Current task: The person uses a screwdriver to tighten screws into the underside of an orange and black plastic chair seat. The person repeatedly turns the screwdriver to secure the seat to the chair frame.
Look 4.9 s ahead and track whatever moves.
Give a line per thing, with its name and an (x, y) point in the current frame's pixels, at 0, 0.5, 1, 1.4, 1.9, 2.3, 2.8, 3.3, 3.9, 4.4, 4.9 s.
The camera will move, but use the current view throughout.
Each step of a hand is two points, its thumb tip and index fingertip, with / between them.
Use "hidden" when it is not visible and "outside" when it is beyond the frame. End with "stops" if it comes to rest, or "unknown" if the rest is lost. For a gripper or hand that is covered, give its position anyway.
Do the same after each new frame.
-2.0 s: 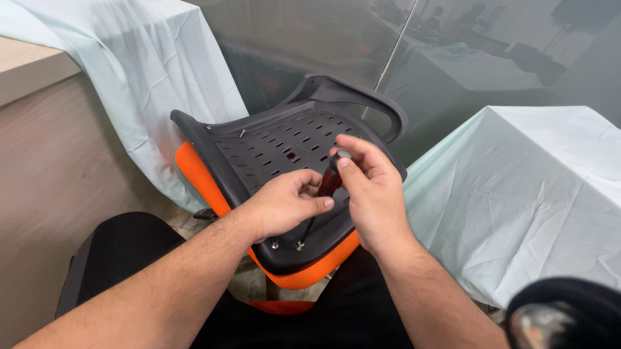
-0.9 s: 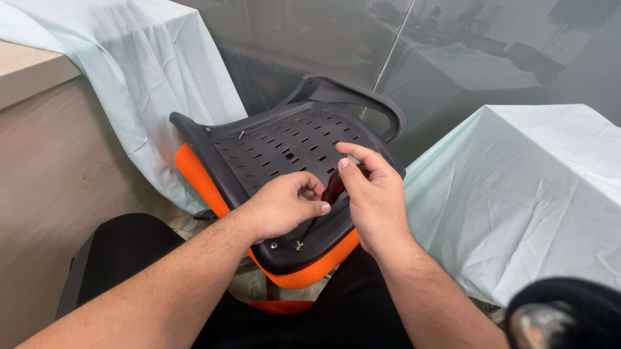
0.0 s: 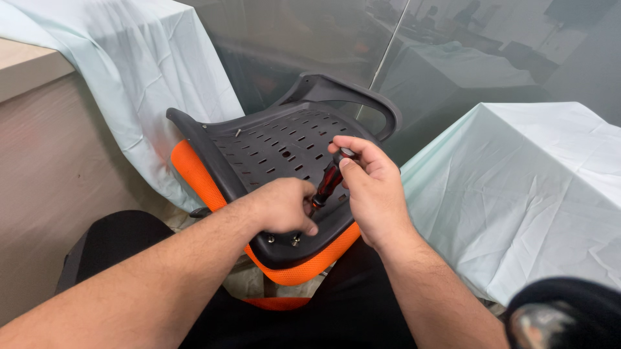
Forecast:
left hand: (312, 235)/(308, 211) (287, 241)/(289, 230) (296, 243)/(288, 229) (296, 244)/(288, 229) (294, 248)/(290, 232) (286, 238)/(290, 229) (289, 239)/(289, 225) (285, 237)/(287, 229) (293, 246)/(292, 232) (287, 235)/(290, 231) (288, 235)/(292, 227)

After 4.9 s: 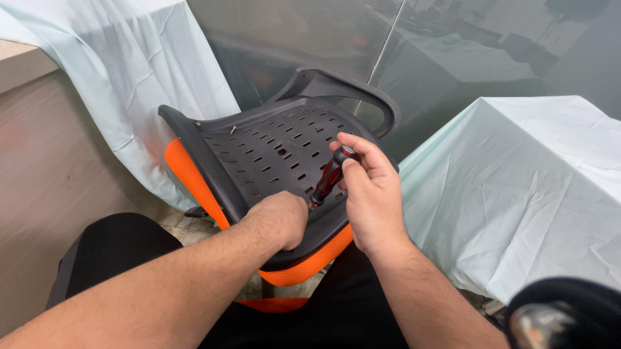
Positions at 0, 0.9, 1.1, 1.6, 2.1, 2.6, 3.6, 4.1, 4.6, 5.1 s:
left hand: (283, 236)/(287, 228) (280, 237)/(286, 229) (296, 242)/(286, 229) (284, 238)/(288, 226) (288, 241)/(288, 229) (288, 236)/(289, 232) (292, 243)/(290, 231) (282, 236)/(286, 231) (284, 237)/(287, 234) (297, 241)/(285, 232)
right hand: (348, 160)/(339, 135) (336, 162)/(338, 136) (341, 158)/(341, 138) (340, 160)/(342, 137) (346, 158)/(344, 137) (346, 157)/(344, 131) (338, 159)/(341, 133) (339, 158)/(337, 137) (341, 158)/(340, 135) (345, 160)/(345, 134)

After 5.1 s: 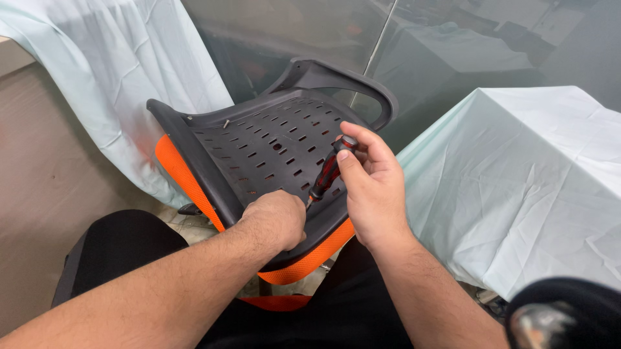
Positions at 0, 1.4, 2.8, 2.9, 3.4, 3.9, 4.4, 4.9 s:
left hand: (293, 238)/(282, 229) (280, 233)/(285, 223) (280, 230)/(284, 222) (281, 230)/(285, 221) (281, 230)/(281, 228) (279, 234)/(283, 226) (279, 229)/(284, 222) (284, 231)/(282, 228)
right hand: (341, 154)/(341, 128) (348, 155)/(345, 126) (343, 150)/(344, 124) (355, 150)/(354, 121) (348, 152)/(344, 129) (355, 152)/(348, 127) (348, 153)/(348, 124) (341, 158)/(346, 129)

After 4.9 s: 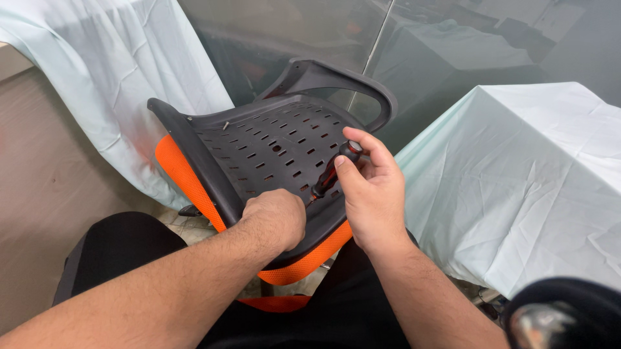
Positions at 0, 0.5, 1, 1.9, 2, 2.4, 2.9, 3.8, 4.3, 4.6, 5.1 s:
red and black screwdriver: (329, 175) (331, 182) (321, 183) (334, 182) (339, 184) (352, 182) (359, 179) (367, 165) (360, 164) (344, 166) (326, 167)
orange and black swivel chair: (277, 153) (276, 153) (272, 155) (273, 159) (274, 158) (279, 162) (279, 166) (286, 167) (281, 167) (282, 161) (265, 168)
left hand: (283, 232)/(281, 229) (280, 223)/(282, 217) (275, 176)/(268, 173) (313, 156)/(311, 158) (303, 148)/(293, 151) (324, 162)/(315, 171) (308, 162)/(294, 164) (355, 168)/(345, 165) (304, 175)/(298, 173) (318, 182)/(303, 198) (302, 215)/(309, 213)
right hand: (339, 159)/(343, 130) (340, 163)/(344, 137) (332, 166)/(336, 143) (337, 173)/(340, 154) (342, 175)/(344, 157) (358, 174)/(361, 154) (363, 174)/(366, 153) (363, 167)/(367, 147) (364, 162)/(369, 142) (346, 163)/(349, 144) (330, 161)/(334, 142)

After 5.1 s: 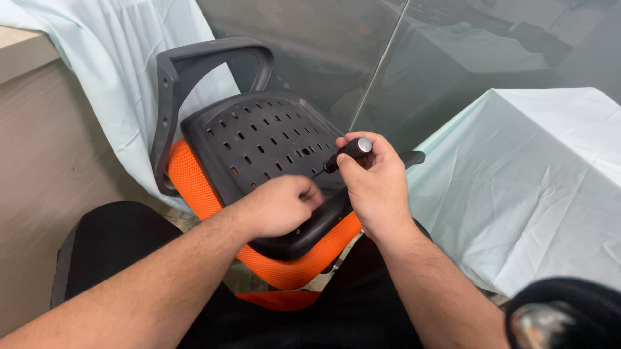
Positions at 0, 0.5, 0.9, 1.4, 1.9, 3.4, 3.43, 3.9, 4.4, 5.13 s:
red and black screwdriver: (338, 161) (325, 169) (325, 171) (307, 180) (307, 180) (296, 177) (296, 176) (300, 176) (304, 176) (299, 177)
small silver screw: hidden hidden hidden (276, 226) (277, 242) (276, 236) (276, 235) hidden hidden (269, 241)
left hand: (313, 207)/(319, 206) (277, 235)/(271, 232) (282, 231)/(277, 234) (285, 229)/(288, 223) (294, 227)/(293, 225) (290, 224)/(282, 224) (290, 224)/(282, 224) (289, 228)/(287, 224) (286, 228)/(288, 225) (294, 201)/(296, 185)
right hand: (342, 155)/(346, 138) (328, 161)/(331, 144) (328, 163)/(332, 145) (313, 160)/(314, 148) (309, 160)/(312, 144) (299, 167)/(297, 127) (299, 167)/(298, 127) (303, 165)/(302, 126) (308, 167)/(309, 127) (297, 160)/(297, 132)

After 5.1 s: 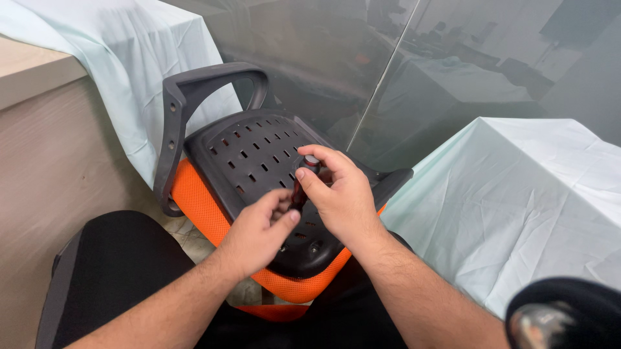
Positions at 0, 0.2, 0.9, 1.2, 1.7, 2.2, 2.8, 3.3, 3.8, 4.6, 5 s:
red and black screwdriver: (301, 192) (299, 187) (307, 188) stops
left hand: (295, 215)/(297, 200) (300, 199)/(307, 190) (310, 205)/(302, 194) (311, 200)/(305, 188) (311, 193)/(314, 178) (312, 199)/(310, 184) (319, 192)/(323, 178) (313, 194)/(310, 181) (317, 206)/(310, 191) (318, 198)/(318, 187) (316, 196)/(319, 186)
right hand: (300, 176)/(300, 149) (303, 173)/(294, 151) (314, 162)/(303, 150) (319, 156)/(306, 146) (325, 159)/(313, 149) (324, 161)/(310, 150) (331, 159)/(318, 148) (326, 159)/(312, 150) (320, 162)/(312, 146) (327, 162)/(313, 150) (325, 161)/(308, 151)

